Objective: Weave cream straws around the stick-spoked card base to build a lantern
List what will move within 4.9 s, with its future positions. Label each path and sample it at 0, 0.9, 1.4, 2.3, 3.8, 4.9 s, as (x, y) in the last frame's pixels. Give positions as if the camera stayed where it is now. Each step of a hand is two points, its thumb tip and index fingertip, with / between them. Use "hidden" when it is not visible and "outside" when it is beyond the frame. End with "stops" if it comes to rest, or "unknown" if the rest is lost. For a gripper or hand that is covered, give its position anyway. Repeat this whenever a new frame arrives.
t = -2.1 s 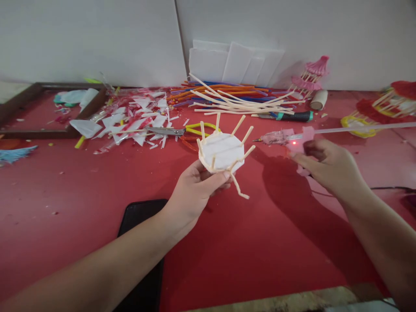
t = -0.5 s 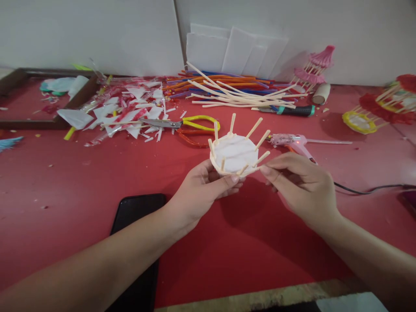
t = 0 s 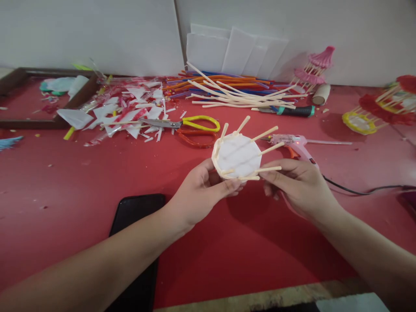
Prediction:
stick-spoked white card lantern base: (238, 157) (254, 150) (247, 149) (243, 151) (247, 152) (241, 156)
left hand: (247, 182)/(240, 164) (248, 180)/(248, 178) (247, 178)/(246, 177) (250, 178)/(244, 178) (253, 181)/(249, 182) (257, 184)/(256, 173)
right hand: (259, 172)/(255, 175) (256, 183)/(248, 185) (250, 180)/(248, 189) (260, 178)/(258, 174) (256, 184)/(248, 179) (257, 186)/(244, 180)

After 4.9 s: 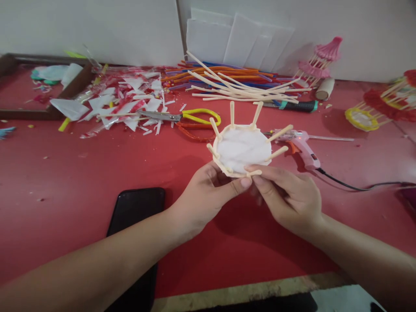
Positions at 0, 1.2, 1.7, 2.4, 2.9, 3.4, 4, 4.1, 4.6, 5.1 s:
stick-spoked white card lantern base: (242, 150) (250, 146) (244, 147) (250, 150) (249, 149) (246, 148) (250, 154) (250, 154) (250, 156) (250, 159)
left hand: (258, 178)/(257, 167) (254, 175)/(259, 172) (250, 170)/(252, 167) (251, 172)/(251, 171) (253, 176)/(251, 170) (248, 173)/(247, 176) (250, 177)/(248, 180) (250, 177)/(250, 179) (252, 179)/(249, 183) (253, 179)/(249, 186)
right hand: (258, 180)/(246, 174) (255, 178)/(257, 171) (260, 174)/(253, 172) (263, 177)/(253, 179) (262, 177)/(251, 177) (258, 181)/(254, 169) (263, 180)/(258, 185) (262, 181)/(259, 186) (266, 179)/(266, 194) (268, 178)/(269, 192)

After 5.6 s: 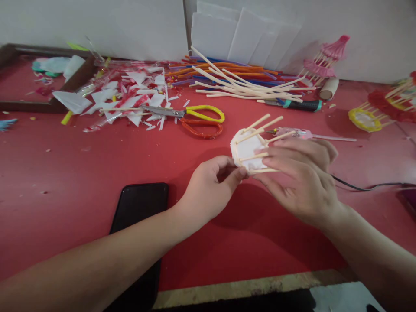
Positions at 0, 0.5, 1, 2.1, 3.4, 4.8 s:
stick-spoked white card lantern base: (250, 151) (257, 139) (269, 144) (257, 146) (252, 161) (235, 159)
left hand: (249, 169)/(246, 175) (250, 162)/(250, 163) (250, 174)/(255, 166) (256, 171)/(246, 165) (248, 178)/(242, 138) (228, 182)/(225, 140)
right hand: (262, 174)/(263, 169) (260, 172)/(271, 144) (260, 173)/(268, 146) (255, 168)/(261, 154) (276, 155)/(275, 144) (312, 145)/(310, 146)

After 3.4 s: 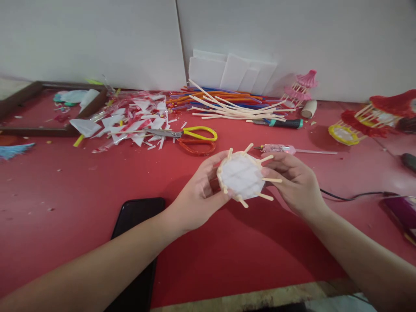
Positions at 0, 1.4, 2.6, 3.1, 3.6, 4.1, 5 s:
stick-spoked white card lantern base: (241, 176) (227, 174) (227, 177) (217, 165) (215, 165) (221, 170) (233, 179)
long cream straw: hidden hidden (230, 89) (284, 91) (254, 172) (247, 169) (261, 181)
left hand: (237, 191)/(232, 156) (220, 195)/(218, 157) (217, 183)/(222, 162) (213, 182)/(204, 150) (210, 182)/(201, 149) (227, 190)/(207, 153) (241, 204)/(223, 157)
right hand: (262, 170)/(261, 160) (299, 159)/(298, 159) (219, 95)/(220, 91) (279, 100)/(275, 112) (253, 177)/(247, 160) (262, 178)/(243, 170) (248, 170)/(241, 179)

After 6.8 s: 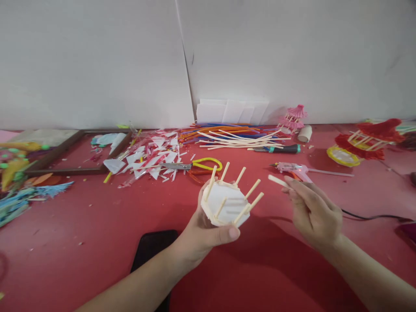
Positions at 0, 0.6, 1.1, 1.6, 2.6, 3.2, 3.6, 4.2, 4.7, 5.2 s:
stick-spoked white card lantern base: (226, 205) (225, 203) (226, 198) (232, 196) (236, 196) (233, 194) (232, 194) (236, 197) (238, 196) (237, 193)
long cream straw: (309, 198) (308, 215) (307, 224) (302, 226) (298, 227) (297, 227) (298, 223) (293, 219) stops
left hand: (240, 229)/(226, 181) (231, 213)/(228, 196) (222, 197)/(224, 192) (239, 211)/(222, 182) (240, 205)/(225, 184) (238, 205)/(224, 186) (236, 204)/(218, 183) (239, 207)/(223, 181) (244, 217)/(227, 180) (243, 215)/(219, 179)
right hand: (292, 196)/(285, 180) (285, 199)/(280, 194) (273, 214)/(267, 215) (266, 216)/(258, 208) (263, 218)/(246, 217) (253, 221)/(243, 215) (267, 213)/(253, 212) (260, 218)/(247, 216) (261, 219)/(247, 217) (261, 218)/(252, 220)

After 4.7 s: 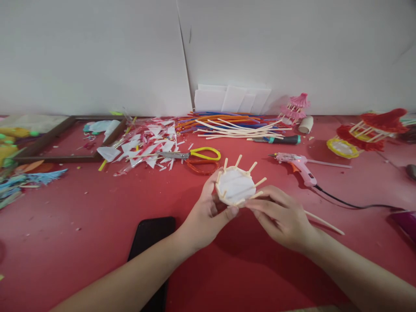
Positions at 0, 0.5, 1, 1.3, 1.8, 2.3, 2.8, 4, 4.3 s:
stick-spoked white card lantern base: (235, 185) (234, 182) (236, 184) (236, 187) (229, 179) (226, 176) stops
pink hot glue gun: (297, 161) (297, 161) (297, 161) (297, 161) (297, 161) (297, 161) (314, 150) (287, 200) (287, 200)
long cream straw: (289, 207) (288, 204) (284, 206) (285, 208) (285, 208) (283, 231) stops
left hand: (241, 205)/(225, 170) (239, 203)/(216, 169) (240, 205)/(219, 169) (240, 206)/(221, 171) (234, 196)/(210, 170) (227, 191)/(209, 169) (224, 190)/(209, 167) stops
right hand: (257, 207)/(243, 206) (257, 206)/(249, 208) (256, 205)/(254, 201) (256, 202)/(252, 199) (253, 205)/(251, 205) (282, 173)/(288, 179) (310, 164)/(313, 162) (282, 198)/(278, 196) (282, 198)/(278, 198)

